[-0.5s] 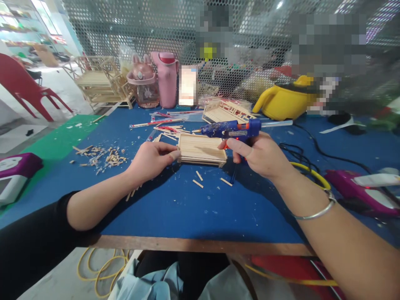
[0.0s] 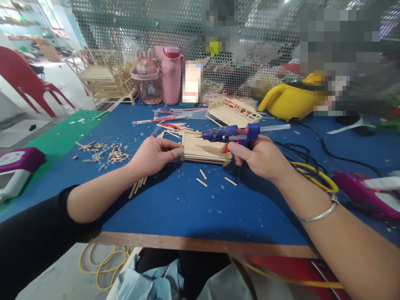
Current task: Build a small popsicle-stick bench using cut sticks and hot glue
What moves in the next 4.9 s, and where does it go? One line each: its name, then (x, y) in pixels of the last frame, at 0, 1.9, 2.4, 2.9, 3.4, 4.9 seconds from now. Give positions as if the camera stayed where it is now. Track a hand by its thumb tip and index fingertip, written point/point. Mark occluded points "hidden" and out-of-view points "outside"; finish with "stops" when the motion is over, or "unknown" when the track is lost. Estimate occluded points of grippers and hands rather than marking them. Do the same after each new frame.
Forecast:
blue hot glue gun: (234, 133) (217, 143) (257, 104) (245, 117) (250, 119) (250, 119)
wooden stick bench seat panel: (205, 149) (203, 143) (203, 143) (203, 143) (203, 143) (193, 142)
left hand: (184, 150)/(183, 151) (168, 125)/(168, 133) (174, 128)/(172, 133) (176, 133)/(175, 136) (183, 138)/(175, 117) (185, 157)/(186, 157)
right hand: (227, 144)/(224, 151) (213, 152)/(206, 152) (246, 115)/(244, 125) (243, 125)/(240, 113) (201, 123)/(193, 123) (187, 145)/(187, 146)

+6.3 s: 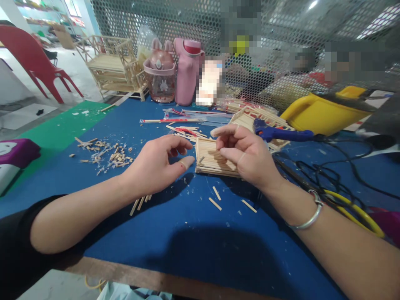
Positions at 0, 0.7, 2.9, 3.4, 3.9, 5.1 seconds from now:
wooden stick bench seat panel: (214, 158) (213, 160) (227, 160) (227, 160) (227, 160) (220, 153)
short cut wooden stick: (201, 160) (201, 160) (201, 160) (201, 160) (201, 160) (208, 166)
left hand: (193, 160)/(193, 152) (203, 157)/(202, 158) unknown
right hand: (219, 151)/(213, 134) (216, 155)/(208, 145) unknown

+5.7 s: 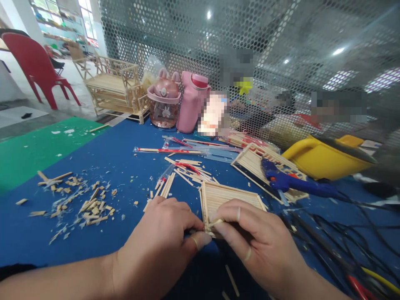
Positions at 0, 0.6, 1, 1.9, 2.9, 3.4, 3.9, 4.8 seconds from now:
wooden stick bench seat panel: (228, 203) (226, 207) (235, 221) (230, 220) (232, 220) (250, 226) (253, 231) (252, 242)
short cut wooden stick: (214, 223) (211, 226) (211, 226) (217, 225) (214, 231) (211, 233) (213, 234) (214, 238)
left hand: (206, 233)/(205, 240) (210, 234)/(207, 240) (212, 260)/(208, 263) (214, 272)/(193, 258) (215, 263)/(202, 260) (219, 265)/(210, 262) (218, 265)/(209, 260) (215, 264)/(205, 259)
right hand: (216, 220)/(215, 227) (228, 220)/(220, 200) (270, 226)/(260, 213) (223, 250)/(220, 251) (220, 252)/(217, 254) (224, 255)/(221, 260) (224, 253)/(222, 258) (305, 244)/(292, 208)

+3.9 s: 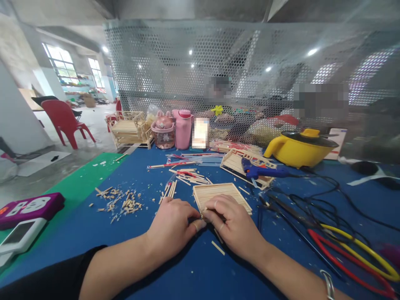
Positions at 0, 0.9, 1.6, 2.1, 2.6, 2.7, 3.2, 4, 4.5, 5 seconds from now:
wooden stick bench seat panel: (219, 197) (218, 202) (226, 204) (221, 203) (219, 201) (220, 202) (222, 205) (225, 202) stops
short cut wooden stick: (204, 211) (203, 211) (203, 211) (202, 212) (230, 226) (236, 221) (246, 218) (246, 213) stops
short cut wooden stick: (250, 249) (250, 249) (250, 249) (250, 249) (250, 249) (250, 249) (250, 249) (250, 249) (247, 246) (239, 235)
left hand: (205, 222)/(202, 223) (203, 220)/(198, 222) (185, 191)/(183, 186) (191, 198)/(197, 172) (197, 211)/(199, 183) (199, 214)/(202, 186) (204, 222)/(206, 192) (196, 202)/(200, 197) (199, 217)/(206, 193) outside/(294, 280)
right hand: (204, 210)/(204, 214) (234, 192)/(231, 179) (266, 180)/(287, 202) (248, 215)/(246, 205) (239, 195)/(231, 185) (237, 194)/(229, 181) (234, 196)/(228, 189) (250, 190)/(249, 184) (251, 245)/(253, 253) outside

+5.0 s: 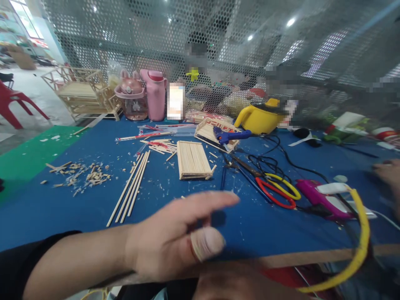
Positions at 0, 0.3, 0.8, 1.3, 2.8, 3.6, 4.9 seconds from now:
short cut wooden stick: (205, 186) (200, 180) (191, 167) (179, 161) hidden hidden (179, 163)
red and clear plastic wrapper: (155, 144) (155, 144) (155, 144) (155, 144) (153, 142) (165, 126) (186, 134)
left hand: (224, 234)/(236, 203) (235, 288)/outside (191, 169)/(196, 170) (182, 161)/(180, 164) (174, 149)/(176, 151) (160, 139)/(160, 144) (181, 164)/(181, 163)

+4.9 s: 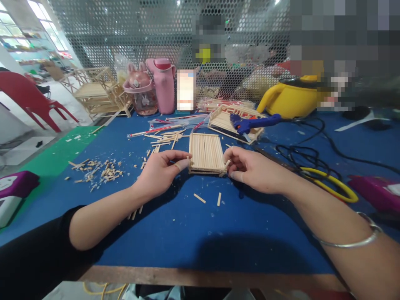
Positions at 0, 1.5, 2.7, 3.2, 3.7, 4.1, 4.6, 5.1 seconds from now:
blue hot glue gun: (250, 123) (265, 98) (219, 147) (221, 145) (265, 103) (241, 121) stops
left hand: (192, 160)/(193, 158) (189, 163)/(194, 159) (179, 153)/(182, 148) (179, 152)/(181, 145) (180, 151)/(184, 151) (179, 150)/(183, 149) (188, 162)/(186, 138) (165, 140)/(167, 137)
right hand: (230, 175)/(225, 165) (258, 115)/(257, 113) (221, 163)/(230, 166) (223, 160)/(220, 148) (268, 112)/(269, 109) (247, 123)/(244, 117) (185, 159)/(173, 160) (189, 156)/(188, 159)

